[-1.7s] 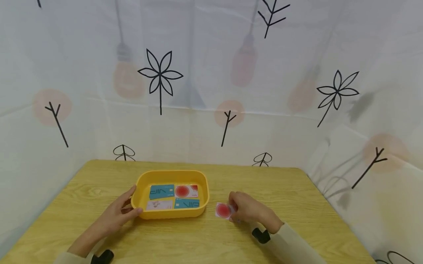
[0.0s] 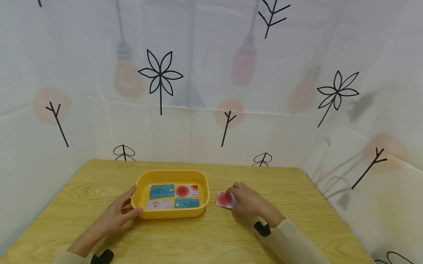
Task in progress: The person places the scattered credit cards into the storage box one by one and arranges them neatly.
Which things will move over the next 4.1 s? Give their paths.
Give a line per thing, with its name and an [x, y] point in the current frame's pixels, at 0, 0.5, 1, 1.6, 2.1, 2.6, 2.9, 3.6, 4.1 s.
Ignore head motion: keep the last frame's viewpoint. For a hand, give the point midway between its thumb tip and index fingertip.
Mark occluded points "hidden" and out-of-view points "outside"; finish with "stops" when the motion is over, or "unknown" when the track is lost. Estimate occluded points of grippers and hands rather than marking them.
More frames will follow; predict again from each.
red and white credit card: [227, 200] [228, 183] [213, 178] [195, 179] [188, 183] [186, 187] [185, 189] stops
right hand: [236, 203] [237, 187] [221, 181] [203, 182] [196, 185] [192, 190] stops

